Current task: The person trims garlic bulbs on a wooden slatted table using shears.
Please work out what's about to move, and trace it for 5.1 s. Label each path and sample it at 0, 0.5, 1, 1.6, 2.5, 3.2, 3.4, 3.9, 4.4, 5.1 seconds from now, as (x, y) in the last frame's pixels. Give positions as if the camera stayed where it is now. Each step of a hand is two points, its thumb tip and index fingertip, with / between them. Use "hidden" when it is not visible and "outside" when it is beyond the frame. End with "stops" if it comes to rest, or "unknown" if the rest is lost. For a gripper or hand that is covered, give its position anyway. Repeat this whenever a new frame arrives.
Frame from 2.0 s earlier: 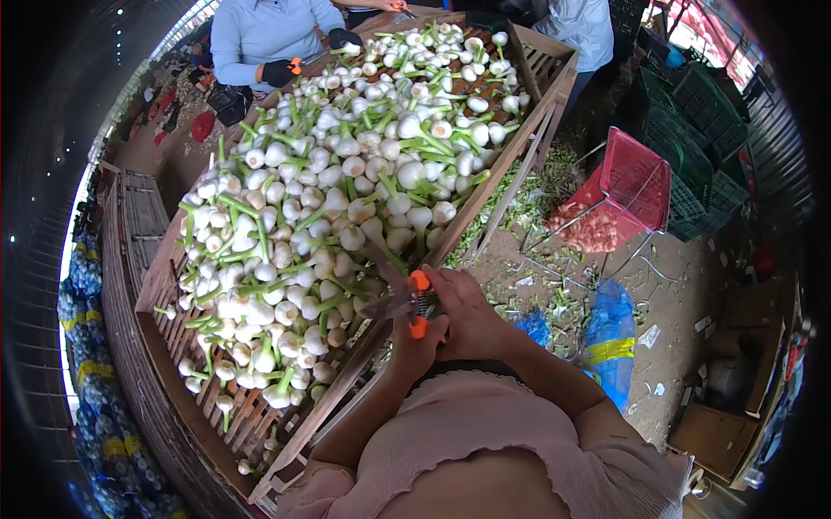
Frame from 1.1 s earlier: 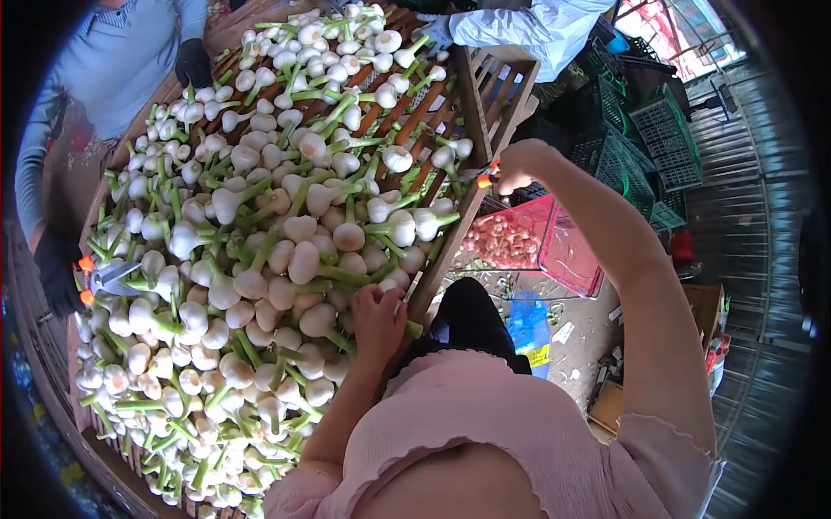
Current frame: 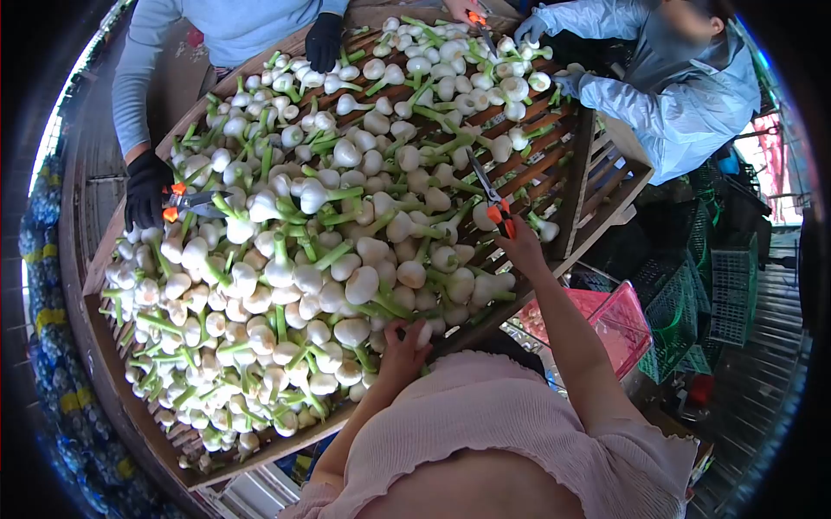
orange-handled shears: (493, 205) (467, 178) (496, 166) (497, 163) (516, 198) (537, 155) (522, 139) (564, 177) (380, 177) (398, 171)
left hand: (428, 348)/(420, 321) (431, 348)/(424, 323) (430, 345)/(422, 321) (421, 224)/(408, 202) (469, 180)/(468, 160) (490, 290)/(478, 253) (477, 289)/(466, 264) (432, 301)/(428, 285) (315, 199)/(297, 182) (294, 187)/(298, 191)
right hand: (494, 242)/(506, 220) (458, 185)/(473, 192) (495, 172)/(507, 180) (510, 188)/(502, 170) (528, 230)/(519, 207) (545, 179)/(552, 153) (542, 161)/(545, 137) (592, 198)/(582, 163) (418, 176)/(395, 150) (436, 172)/(417, 149)

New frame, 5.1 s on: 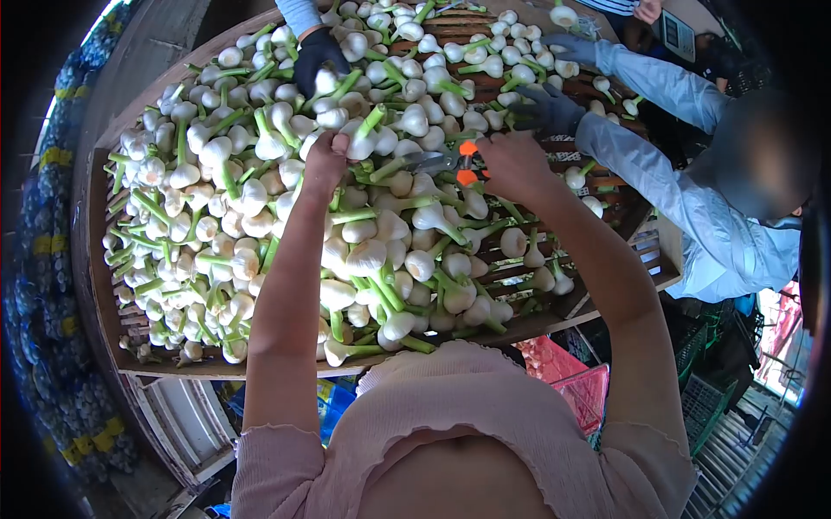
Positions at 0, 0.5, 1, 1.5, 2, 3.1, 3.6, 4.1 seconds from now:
orange-handled shears: (457, 162) (430, 156) (538, 282) (509, 283) (491, 246) (574, 288) (542, 218) (554, 255)
garlic bulb with green stem: (355, 140) (325, 186) (356, 285) (416, 327) (414, 338) hidden hidden hidden
garlic bulb with green stem: hidden hidden hidden hidden hidden hidden (470, 216) (480, 234)
left hand: (346, 129)/(348, 134) (292, 180)/(315, 179) (331, 269)/(346, 263) (409, 312)/(407, 303) (409, 334)/(403, 317) (475, 237)/(482, 230) (464, 225)/(470, 220) (449, 227)/(449, 218)
right hand: (494, 183)/(486, 150) (472, 165)/(458, 137) (547, 315)/(560, 268) (525, 313)/(536, 271) (519, 249)/(524, 234) (570, 318)/(586, 287) (554, 252)/(567, 226) (555, 288)/(577, 257)

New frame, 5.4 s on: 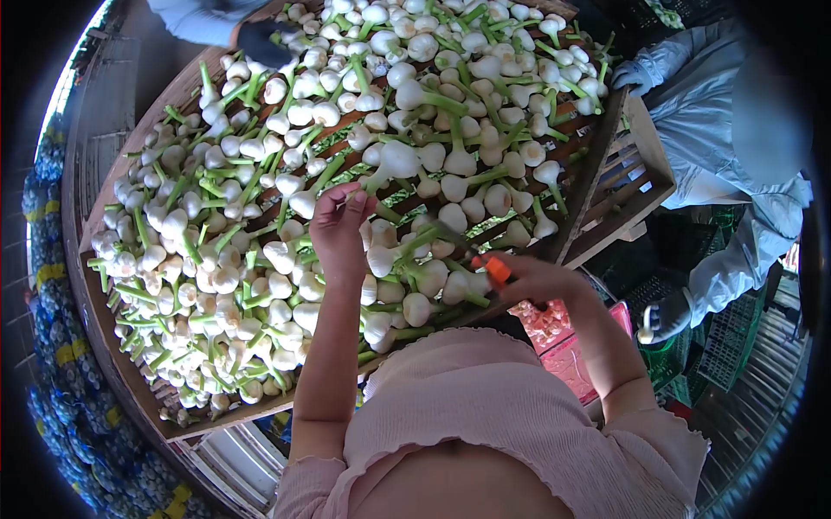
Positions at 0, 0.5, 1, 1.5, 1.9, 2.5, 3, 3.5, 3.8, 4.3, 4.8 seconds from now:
orange-handled shears: (487, 263) (535, 257) (540, 225) (515, 236) (414, 226) (388, 192) (469, 261) (495, 246) (488, 268) (543, 254) (546, 252)
garlic bulb with green stem: hidden hidden (460, 127) (469, 294) (395, 329) hidden hidden hidden hidden hidden hidden
left hand: (360, 194)/(358, 186) (463, 149)/(452, 145) (470, 148)/(466, 143) (475, 284)/(470, 268) (396, 339)/(394, 312) (301, 357)/(300, 348) (310, 353)/(309, 345) (327, 349)/(321, 338) (346, 275)/(328, 261) (392, 164)/(360, 137) (448, 212)/(453, 208)
right hand: (504, 295)/(477, 256) (516, 287)/(518, 257) (525, 260)/(545, 209) (497, 275)/(497, 237) (434, 253)/(427, 203) (394, 214)/(402, 193) (495, 273)/(482, 230) (504, 274)/(508, 238) (488, 291)/(492, 281) (529, 278)/(533, 240) (531, 280)/(541, 236)

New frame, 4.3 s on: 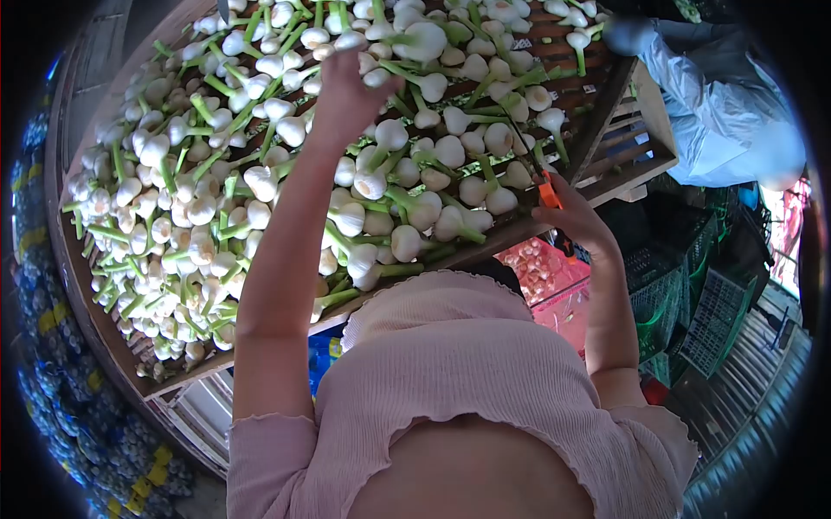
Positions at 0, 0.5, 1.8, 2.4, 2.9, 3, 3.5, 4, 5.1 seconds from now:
orange-handled shears: (548, 192) (550, 191) (488, 165) (417, 215) (493, 87) (476, 133) (479, 187) (556, 193) (506, 11)
garlic bulb with green stem: hidden (452, 114) (403, 119) hidden hidden hidden hidden hidden hidden
garlic bulb with green stem: hidden hidden hidden (359, 255) (359, 231) (355, 242) (377, 239) (476, 167) hidden
left hand: (395, 76)/(363, 49) (447, 142)/(453, 139) (384, 108)/(381, 111) (354, 269)/(328, 242) (369, 244)/(369, 218) (367, 254)/(365, 233) (390, 257)/(397, 244) (471, 188)/(484, 172) (374, 234)/(347, 213)
right hand: (533, 214)/(537, 178) (535, 216)/(546, 175) (475, 190)/(477, 175) (444, 215)/(429, 191) (513, 109)/(503, 69) (506, 161)/(485, 109) (488, 212)/(486, 186) (555, 219)/(555, 182) (471, 30)/(491, 12)

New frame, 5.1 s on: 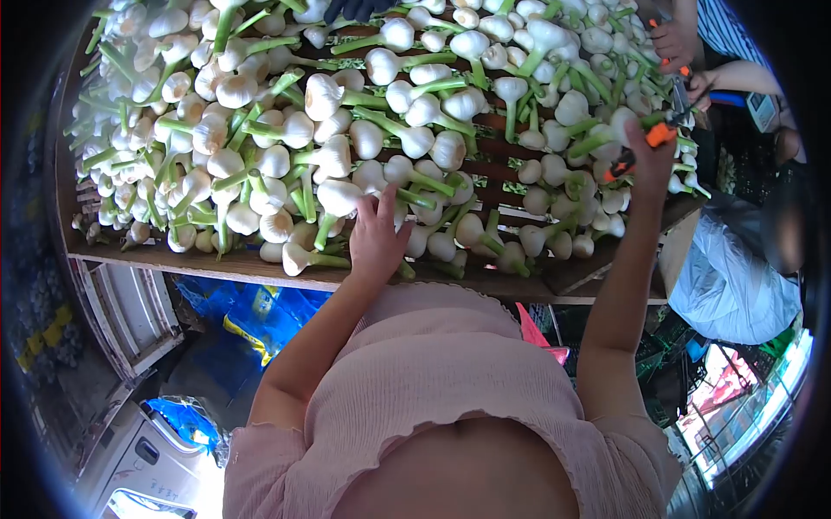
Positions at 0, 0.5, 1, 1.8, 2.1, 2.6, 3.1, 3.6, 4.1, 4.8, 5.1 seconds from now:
orange-handled shears: (660, 132) (695, 259) (663, 259) (658, 183) (666, 136) (651, 143) (655, 216) (646, 271) (492, 135) (460, 151) (431, 130)
garlic bulb with green stem: hidden (472, 133) (609, 141) (555, 201) hidden hidden hidden hidden hidden hidden hidden
garlic bulb with green stem: hidden hidden hidden hidden hidden hidden (561, 202) (632, 178) hidden hidden hidden
left hand: (407, 225)/(394, 189) (470, 105)/(460, 97) (615, 121)/(600, 113) (549, 186)/(549, 180) (552, 172)/(548, 157) (570, 161)/(572, 144) (544, 218)/(548, 207) (632, 151)/(621, 140) (364, 245)/(341, 207) (301, 249)/(290, 236) (301, 252)/(290, 241)
right hand: (624, 121)/(645, 118) (682, 241)/(698, 234) (648, 265)/(667, 259) (658, 202)/(667, 194) (653, 147)/(671, 148) (645, 149)/(660, 144) (623, 205)/(643, 192) (630, 284)/(641, 265) (487, 171)/(514, 136) (485, 177)/(486, 123) (455, 158)/(463, 126)

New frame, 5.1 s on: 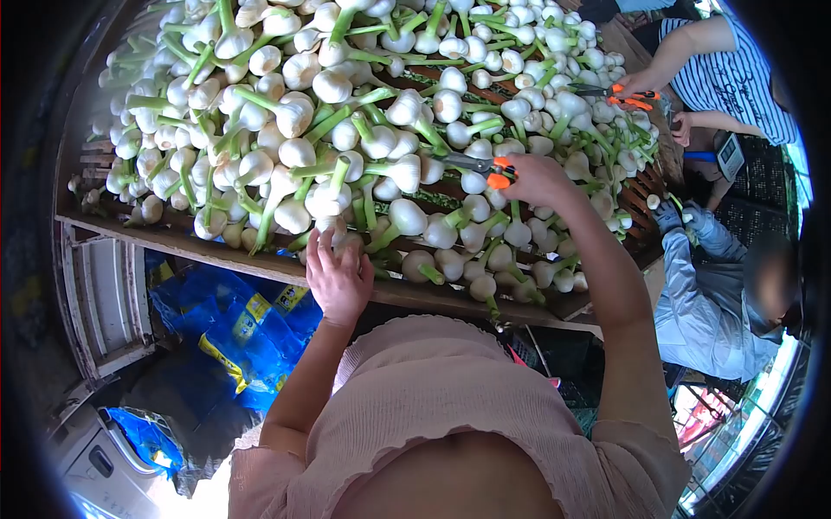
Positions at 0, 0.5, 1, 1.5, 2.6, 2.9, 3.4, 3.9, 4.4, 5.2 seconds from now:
orange-handled shears: (491, 169) (405, 138) (394, 194) (344, 176) (292, 208) (268, 219) (247, 204) (283, 204) (239, 173) (200, 214)
left hand: (361, 257)/(355, 242) (336, 265)/(324, 243) (273, 267)/(268, 256) (210, 277)/(208, 270) (201, 308)/(201, 303) (207, 309)/(207, 305) (217, 291)/(203, 283) (233, 255)/(228, 253) (191, 208)/(187, 213) (144, 231)/(143, 231)
right hand: (509, 193)/(515, 170) (430, 169)/(445, 128) (400, 229)/(416, 189) (389, 181)/(371, 147) (298, 233)/(319, 194) (289, 202)/(260, 182) (260, 186)/(238, 178) (319, 197)/(297, 175) (247, 220)/(265, 153) (197, 234)/(230, 222)

